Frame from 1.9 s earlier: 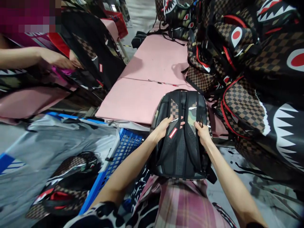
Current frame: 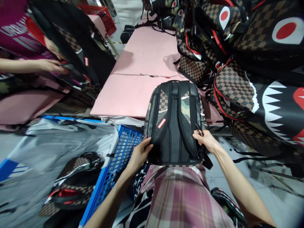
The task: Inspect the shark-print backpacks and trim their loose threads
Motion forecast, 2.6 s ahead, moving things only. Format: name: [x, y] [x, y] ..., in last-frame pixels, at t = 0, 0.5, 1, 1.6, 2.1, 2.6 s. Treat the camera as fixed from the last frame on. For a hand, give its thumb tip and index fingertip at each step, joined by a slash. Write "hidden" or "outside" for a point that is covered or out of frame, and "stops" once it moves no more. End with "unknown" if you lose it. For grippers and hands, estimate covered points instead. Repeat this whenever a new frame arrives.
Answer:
shark-print backpack with black padded back: [175, 124] [173, 124] [173, 125] [173, 124] [174, 113] [176, 104]
small black thread snips: [199, 131] [200, 131] [201, 130] [199, 130] [205, 94] [204, 96]
left hand: [154, 144]/[155, 137] [154, 144]/[158, 140] [154, 143]/[158, 139] [156, 139]/[157, 134] [151, 97]/[148, 86] [191, 67]/[195, 64]
right hand: [191, 134]/[197, 136] [193, 137]/[194, 137] [193, 136]/[194, 135] [191, 136]/[192, 135] [197, 93]/[200, 88] [200, 97]/[200, 95]

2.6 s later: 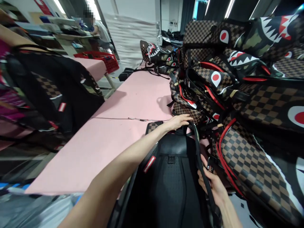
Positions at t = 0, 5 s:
shark-print backpack with black padded back: [170, 181] outside
left hand: [188, 124]/[192, 119] [154, 191]/[156, 188]
right hand: [204, 169]/[202, 162] [192, 211]/[178, 205]

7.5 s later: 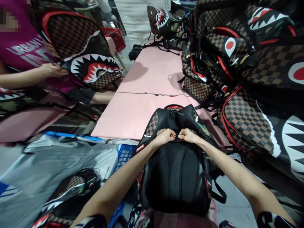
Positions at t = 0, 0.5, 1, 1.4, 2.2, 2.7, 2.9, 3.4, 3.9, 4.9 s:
shark-print backpack with black padded back: [176, 161] [178, 162] [177, 160] [176, 160] [176, 157] [177, 157] [176, 157] [177, 163] [188, 158] [192, 159]
small black thread snips: hidden hidden hidden hidden [191, 134] [210, 173] [245, 192] [214, 218] [210, 218] [200, 218]
left hand: [174, 138]/[175, 137] [173, 134]/[173, 136] [169, 134]/[170, 138] [170, 134]/[170, 137] [174, 148]/[173, 148] [179, 151]/[181, 145] [182, 156]/[182, 157] [145, 209]/[144, 195] [178, 206]/[178, 194] [193, 211]/[193, 216]
right hand: [179, 137]/[180, 137] [184, 133]/[184, 133] [179, 138]/[179, 137] [178, 137]/[177, 136] [187, 134]/[187, 133] [202, 169]/[197, 163] [232, 187]/[228, 179] [209, 220]/[207, 206] [220, 208]/[217, 198] [204, 221]/[205, 216]

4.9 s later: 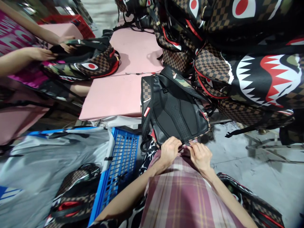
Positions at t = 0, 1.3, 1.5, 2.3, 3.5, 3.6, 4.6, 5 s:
small black thread snips: [187, 146] [200, 144] [208, 140] [201, 134] [207, 137] [206, 137] [185, 149] [177, 154]
left hand: [180, 142]/[181, 147] [180, 151]/[181, 148] [182, 160]/[180, 162] [165, 148]/[166, 144] [199, 132]/[199, 133] [199, 132]/[199, 134] [163, 148]/[161, 137] [164, 152]/[162, 151]
right hand: [189, 147]/[190, 145] [196, 145]/[196, 141] [203, 138]/[203, 135] [202, 133]/[199, 133] [206, 138]/[205, 136] [206, 138]/[206, 136] [178, 154]/[177, 155] [180, 151]/[178, 148]

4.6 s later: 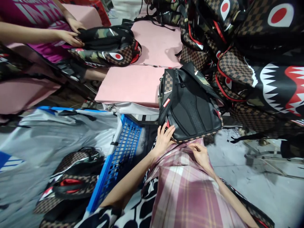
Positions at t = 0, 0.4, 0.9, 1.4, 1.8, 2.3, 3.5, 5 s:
shark-print backpack with black padded back: [190, 106] [190, 106] [191, 106] [191, 106] [191, 106] [191, 106] [192, 107] [183, 103]
small black thread snips: [196, 144] [188, 148] [188, 149] [186, 148] [185, 146] [185, 146] [181, 143] [212, 121]
left hand: [175, 140]/[175, 129] [177, 143]/[175, 142] [186, 142]/[187, 145] [183, 146]/[183, 149] [181, 144]/[182, 147] [182, 144]/[182, 145] [174, 129]/[175, 135] [172, 114]/[172, 115]
right hand: [190, 147]/[188, 148] [191, 145]/[189, 142] [188, 148]/[186, 147] [189, 146]/[188, 143] [188, 145]/[187, 143] [188, 145]/[187, 143] [183, 142]/[180, 142] [209, 121]/[211, 118]

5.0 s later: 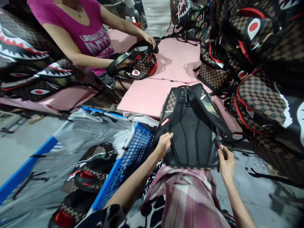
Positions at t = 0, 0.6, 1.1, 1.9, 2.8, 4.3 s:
shark-print backpack with black padded back: [191, 128] [188, 123] [185, 121] [184, 121] [186, 120] [190, 128]
small black thread snips: [223, 151] [197, 137] [174, 125] [174, 123] [174, 123] [228, 130]
left hand: [177, 139]/[178, 139] [167, 128]/[168, 122] [168, 125]/[169, 126] [168, 122]/[169, 121] [167, 123]/[170, 123] [167, 118]/[167, 122]
right hand: [219, 152]/[223, 147] [197, 139]/[202, 133] [175, 126]/[175, 125] [176, 124]/[176, 123] [176, 125]/[175, 124] [222, 129]/[221, 132]

